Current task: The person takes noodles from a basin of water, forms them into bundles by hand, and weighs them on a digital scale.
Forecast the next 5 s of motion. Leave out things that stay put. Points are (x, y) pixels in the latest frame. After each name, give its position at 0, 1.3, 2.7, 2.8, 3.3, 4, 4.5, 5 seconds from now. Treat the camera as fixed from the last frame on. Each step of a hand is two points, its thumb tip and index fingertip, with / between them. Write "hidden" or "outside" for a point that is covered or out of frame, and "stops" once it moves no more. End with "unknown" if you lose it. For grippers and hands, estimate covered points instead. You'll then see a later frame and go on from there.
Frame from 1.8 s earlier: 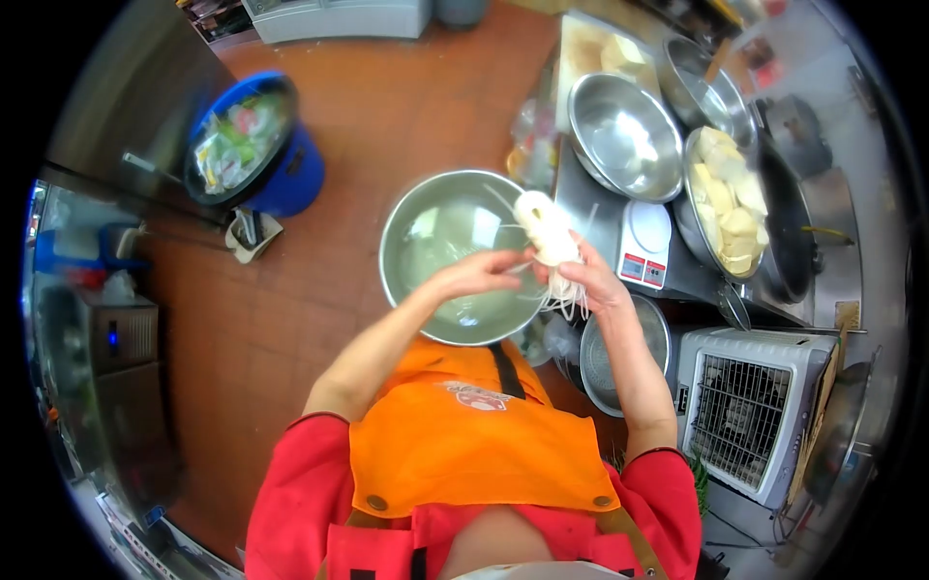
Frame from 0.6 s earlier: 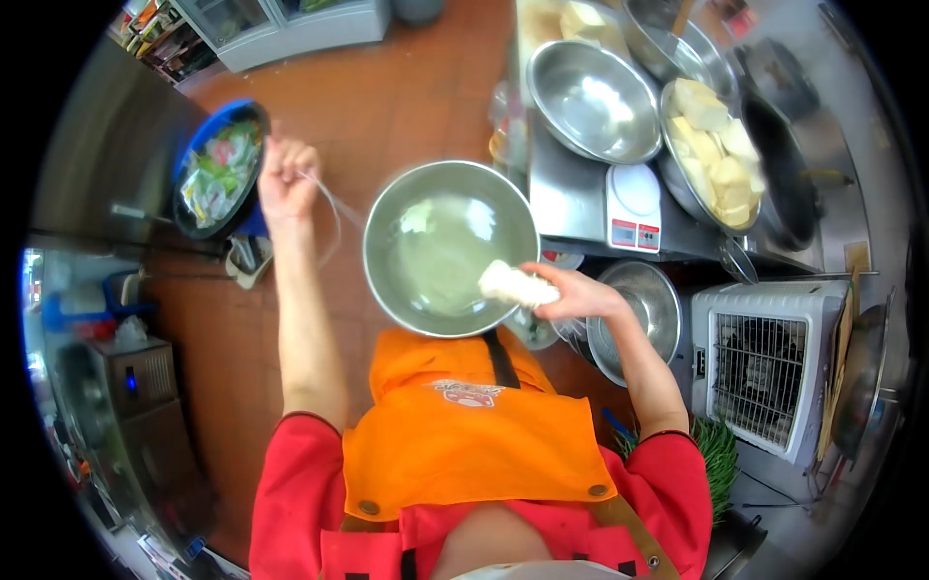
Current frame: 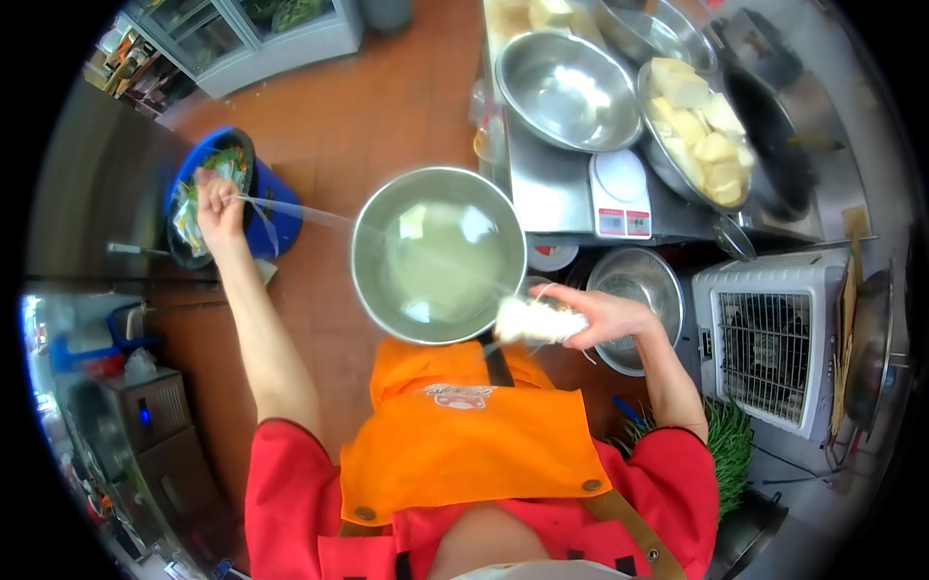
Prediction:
white noodle bundle: (534, 320) (660, 207) (699, 175) (699, 175) (699, 175) (654, 156) (674, 156) (606, 179)
long loose noodle strand: (280, 207) (301, 232) (463, 201) (541, 187) hidden hidden hidden hidden
left hand: (199, 182)/(199, 171) (204, 204)/(209, 192) outside/(554, 5) outside (412, 151)/(435, 154) (460, 269)/(466, 254) (488, 267)/(488, 248) (588, 255)/(591, 193)
right hand: (570, 345)/(535, 294) (656, 226)/(659, 204) (444, 307)/(416, 282) (454, 301)/(431, 295) (486, 209)/(479, 213) (631, 188)/(642, 168) (656, 191)/(657, 179) (593, 218)/(577, 187)

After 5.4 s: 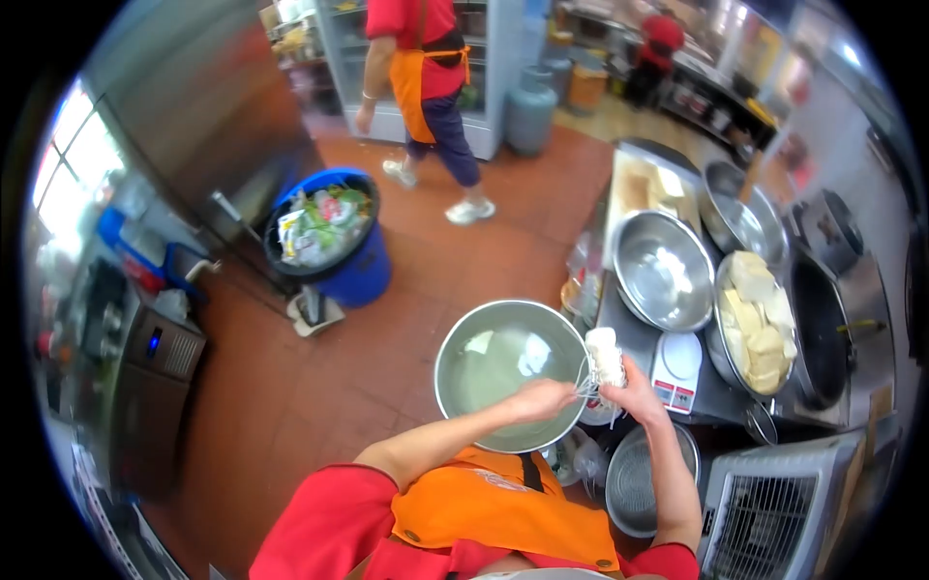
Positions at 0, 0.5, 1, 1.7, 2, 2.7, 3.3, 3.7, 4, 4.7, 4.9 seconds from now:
white noodle bundle: (605, 360) (563, 408) (630, 416) (569, 492) (575, 463) hidden hidden hidden hidden hidden hidden
left hand: (570, 401)/(571, 397) (571, 397)/(564, 398) (577, 418)/(572, 420) (519, 434)/(516, 438) (399, 390)/(398, 394) (384, 398)/(381, 403) (393, 393)/(391, 397) (394, 378)/(394, 380) (413, 383)/(419, 386) (345, 346)/(351, 348) (339, 340)/(345, 341)
right hand: (602, 388)/(608, 355) (577, 425)/(574, 377) (588, 439)/(591, 417) (540, 506)/(547, 505) (548, 482)/(552, 480) (538, 446)/(544, 445) (538, 448)/(544, 441) (574, 484)/(577, 479) (616, 454)/(619, 446) (480, 339)/(482, 349) (486, 332)/(483, 347)

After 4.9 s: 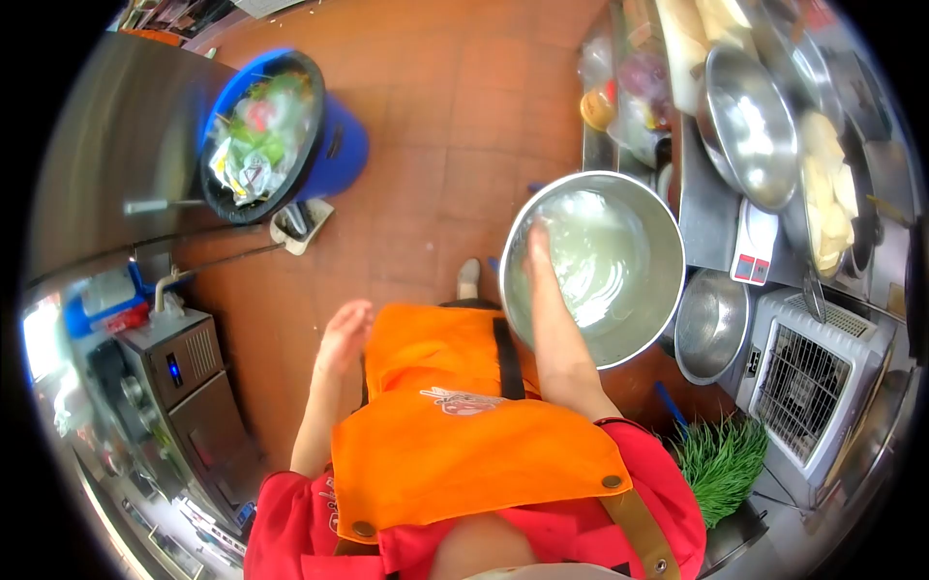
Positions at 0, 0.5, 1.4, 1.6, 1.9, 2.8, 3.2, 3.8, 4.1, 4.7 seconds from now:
white noodle bundle: hidden (530, 235) (521, 281) (523, 271) (515, 260) (571, 255) (635, 245) (607, 233) (615, 220) (654, 294)
left hand: (359, 310)/(367, 306) (394, 293)/(401, 288) (503, 273)/(515, 279) (515, 276)/(521, 277) (517, 270)/(522, 277) (569, 252)/(571, 263) (640, 226)/(641, 241) (618, 201)/(620, 212) (628, 208)/(630, 216) (662, 320)/(654, 312)
right hand: (539, 211)/(532, 221) (515, 243)/(531, 231) (506, 309)/(516, 276) (508, 320)/(511, 289) (550, 264)/(546, 260) (565, 323)/(561, 311) (615, 281)/(613, 270) (528, 290)/(530, 292) (567, 293)/(559, 291) (680, 325)/(675, 323)

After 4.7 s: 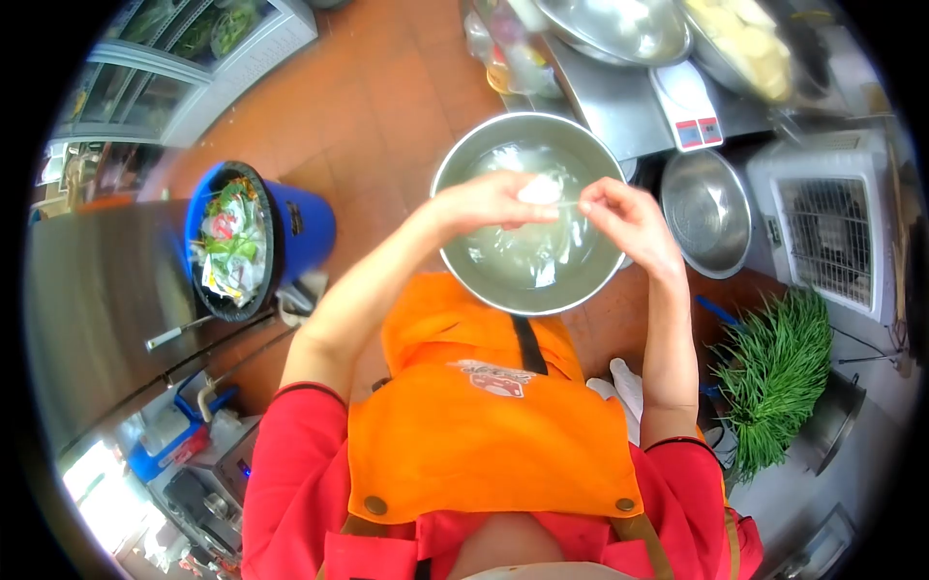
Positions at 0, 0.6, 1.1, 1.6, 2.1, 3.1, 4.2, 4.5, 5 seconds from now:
white noodle bundle: (539, 193) (572, 161) (641, 142) outside (558, 211) (553, 231) (634, 229) (614, 212) (597, 201)
left hand: (557, 211)/(556, 210) (604, 182)/(593, 186) (712, 199)/(680, 184) (827, 44)/(767, 93) (577, 212)/(578, 208) (557, 239)/(558, 226) (406, 274)/(410, 274) (404, 270)/(409, 270) (412, 265)/(386, 239)
right hand: (583, 206)/(583, 208) (605, 234)/(605, 219) (623, 171)/(603, 142) (569, 192)/(569, 179) (591, 228)/(580, 222) (566, 232)/(552, 226) (654, 227)/(644, 223) (636, 213)/(626, 208) (612, 207)/(604, 201)

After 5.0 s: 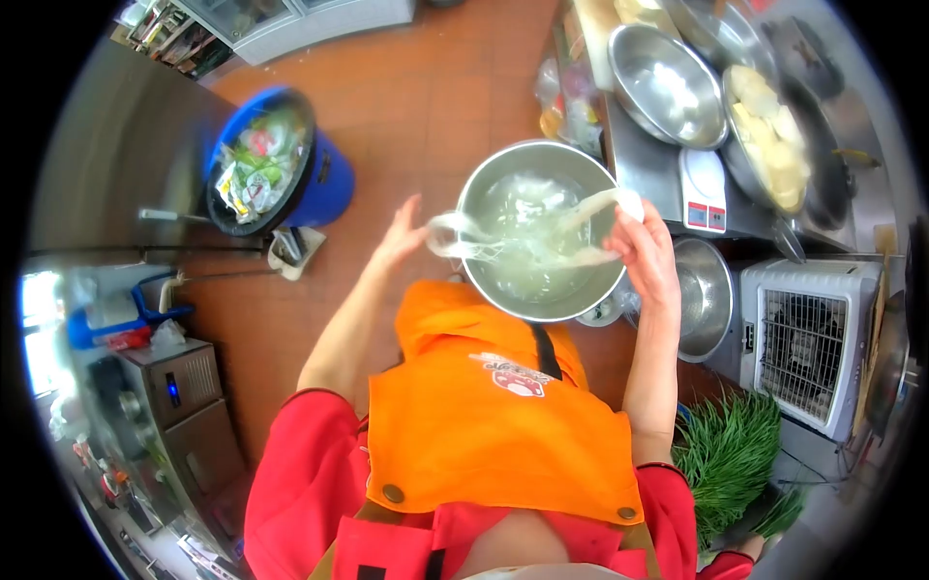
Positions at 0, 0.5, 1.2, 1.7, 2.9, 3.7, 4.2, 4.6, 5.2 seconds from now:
white noodle bundle: (613, 206) (560, 246) (652, 156) (599, 121) (633, 232) (658, 240) (655, 185) (604, 260) (617, 246)
thin hank of white noodles: (447, 231) (536, 256) (536, 256) (536, 256) hidden hidden hidden hidden hidden
left hand: (431, 230)/(417, 201) (588, 201)/(595, 223) (690, 170)/(690, 188) (595, 87)/(602, 105) (602, 230)/(610, 226) (623, 231)/(632, 227) (618, 263)/(619, 264) (591, 261)/(585, 249) (564, 225)/(567, 196)
right hand: (623, 213)/(618, 209) (542, 295)/(552, 258) (614, 221)/(603, 223) (610, 240)/(602, 244) (682, 231)/(644, 211) (697, 235)/(650, 225) (647, 182)/(632, 186) (606, 246)/(590, 262) (619, 271)/(601, 260)

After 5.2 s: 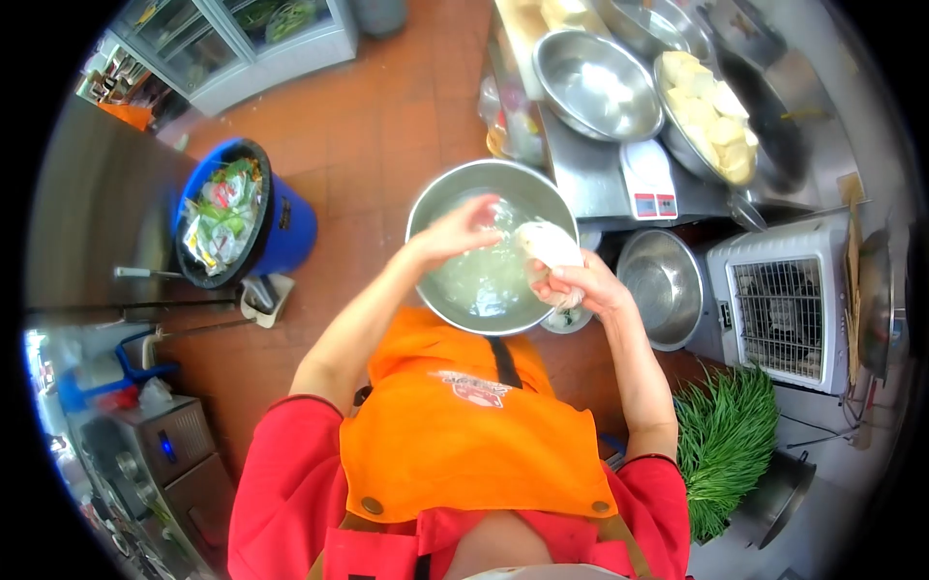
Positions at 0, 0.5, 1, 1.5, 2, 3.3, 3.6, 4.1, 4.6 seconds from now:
white noodle bundle: (550, 248) (536, 230) (517, 239) (502, 240) (532, 260) (559, 227) (546, 241) (542, 232) (592, 262)
left hand: (499, 238)/(502, 209) (515, 256)/(524, 253) (506, 237)/(512, 216) (498, 240)/(510, 227) (527, 269)/(536, 249) (520, 230)/(513, 237) (491, 211)/(488, 226) (489, 227)/(475, 237) (456, 200)/(450, 210)
right hand: (554, 272)/(537, 264) (534, 264)/(525, 251) (523, 252)/(535, 245) (493, 271)/(516, 232) (509, 277)/(518, 258) (536, 246)/(531, 232) (527, 264)/(522, 249) (511, 256)/(512, 237) (572, 291)/(565, 279)

